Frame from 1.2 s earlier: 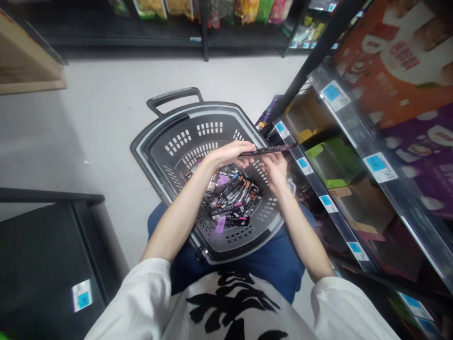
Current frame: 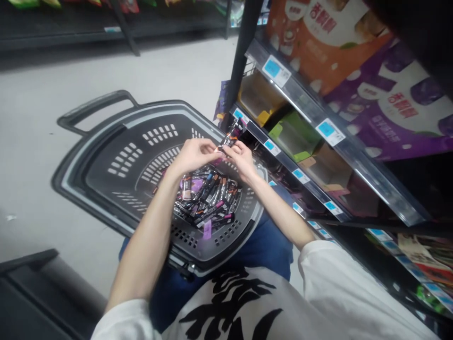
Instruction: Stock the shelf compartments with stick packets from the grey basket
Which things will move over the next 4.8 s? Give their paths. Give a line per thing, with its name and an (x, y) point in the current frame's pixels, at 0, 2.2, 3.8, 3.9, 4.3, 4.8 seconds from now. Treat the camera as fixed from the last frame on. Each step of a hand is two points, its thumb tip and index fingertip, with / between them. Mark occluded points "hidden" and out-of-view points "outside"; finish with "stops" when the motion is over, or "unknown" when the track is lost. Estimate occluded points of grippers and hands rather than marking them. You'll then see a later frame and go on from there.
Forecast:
left hand: (224, 156)/(218, 155) (216, 169)/(213, 168) (207, 173)/(210, 169) (207, 173)/(210, 169) (202, 177)/(210, 174) (186, 162)/(190, 156)

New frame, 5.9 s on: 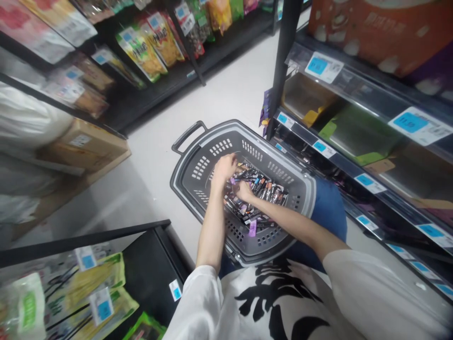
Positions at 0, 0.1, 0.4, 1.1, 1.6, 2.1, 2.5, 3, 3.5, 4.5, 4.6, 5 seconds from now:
black stick packet: hidden (234, 169) (226, 153) (235, 152) (235, 150) (241, 146) (240, 148) (242, 148) (242, 148) (242, 141) stops
left hand: (237, 162)/(240, 161) (226, 153)/(228, 149) (221, 145)/(217, 142) (228, 140)/(229, 141) (229, 140)/(229, 141) (239, 146)/(236, 143) (238, 147)/(235, 145) (239, 147)/(236, 145) (240, 147)/(235, 144) (240, 144)/(239, 143) (242, 145)/(242, 144) (240, 145)/(243, 146)
right hand: (236, 193)/(233, 193) (234, 177)/(234, 178) (231, 165)/(237, 161) (232, 151)/(234, 155) (235, 149)/(236, 151) (243, 146)/(243, 147) (245, 149)/(245, 147) (245, 149)/(251, 150) (244, 148)/(251, 151) (241, 144)/(241, 146) (240, 145)/(244, 146) (238, 146)/(246, 147)

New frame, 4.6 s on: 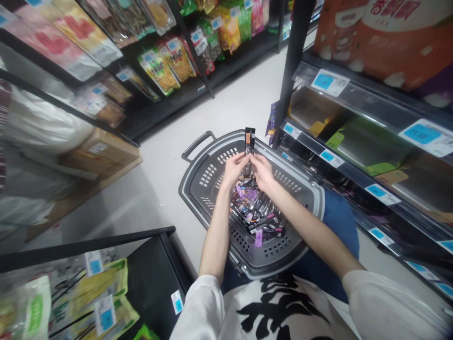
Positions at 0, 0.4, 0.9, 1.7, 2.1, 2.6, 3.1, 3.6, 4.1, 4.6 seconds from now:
black stick packet: (249, 152) (250, 153) (255, 153) (254, 154) (255, 153) (254, 152) (254, 156) (254, 152) (258, 152) (250, 139)
left hand: (250, 155)/(250, 154) (249, 155)/(251, 155) (240, 150)/(238, 148) (235, 152)/(237, 150) (233, 151)/(238, 150) (238, 152)/(239, 152) (249, 159)/(244, 156) (254, 166)/(248, 160) (259, 169)/(254, 162) (252, 159)/(245, 155)
right hand: (249, 155)/(252, 156) (247, 156)/(254, 157) (250, 153)/(257, 157) (250, 153)/(257, 156) (251, 153)/(258, 157) (254, 152)/(258, 154) (253, 152)/(256, 153) (260, 144)/(256, 155) (261, 146)/(263, 148) (251, 152)/(257, 144)

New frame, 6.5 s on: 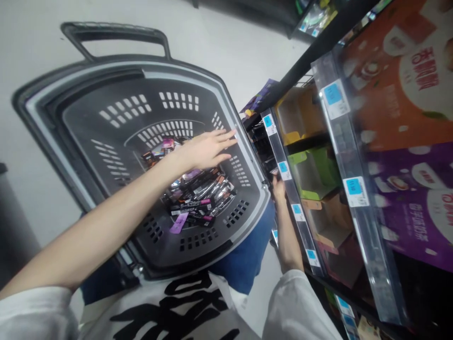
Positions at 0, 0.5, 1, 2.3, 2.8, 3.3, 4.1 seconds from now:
left hand: (230, 158)/(238, 144) (229, 156)/(239, 142) (211, 151)/(238, 139) unknown

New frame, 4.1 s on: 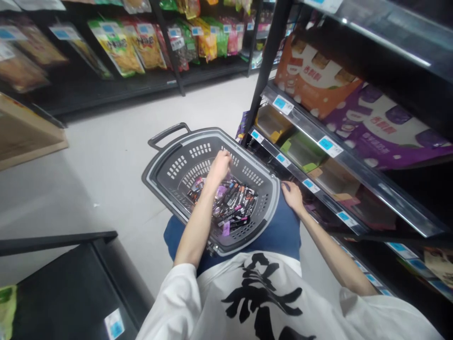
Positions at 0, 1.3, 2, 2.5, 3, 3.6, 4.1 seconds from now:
purple stick packet: (228, 172) (224, 158) (228, 155) (229, 156) (241, 150) (217, 145) (216, 151)
left hand: (227, 164)/(233, 167) (215, 139)/(217, 137) (229, 144)/(228, 147) (229, 145)/(229, 147) (234, 154)/(232, 150) (205, 134)/(201, 135) (213, 138)/(208, 139)
right hand: (283, 185)/(281, 183) (223, 149)/(219, 155) (230, 142)/(224, 149) (229, 142)/(225, 150) (246, 140)/(244, 139) (227, 150)/(229, 149) (216, 156)/(215, 158)

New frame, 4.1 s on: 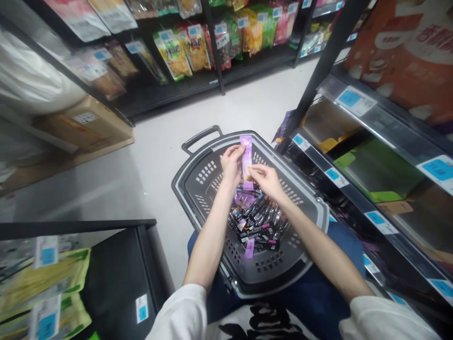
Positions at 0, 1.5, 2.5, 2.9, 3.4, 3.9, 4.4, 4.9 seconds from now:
left hand: (245, 146)/(240, 147) (250, 149)/(242, 145) (243, 147)/(235, 146) (246, 147)/(241, 146) (246, 140)/(252, 144) (245, 140)/(250, 144) (253, 146)/(257, 144) (250, 145)/(244, 148)
right hand: (247, 169)/(245, 170) (251, 171)/(258, 170) (250, 167)/(249, 168) (246, 171)/(247, 167) (248, 171)/(251, 167) (248, 173)/(252, 167) (248, 173)/(250, 166) (251, 165)/(246, 165)

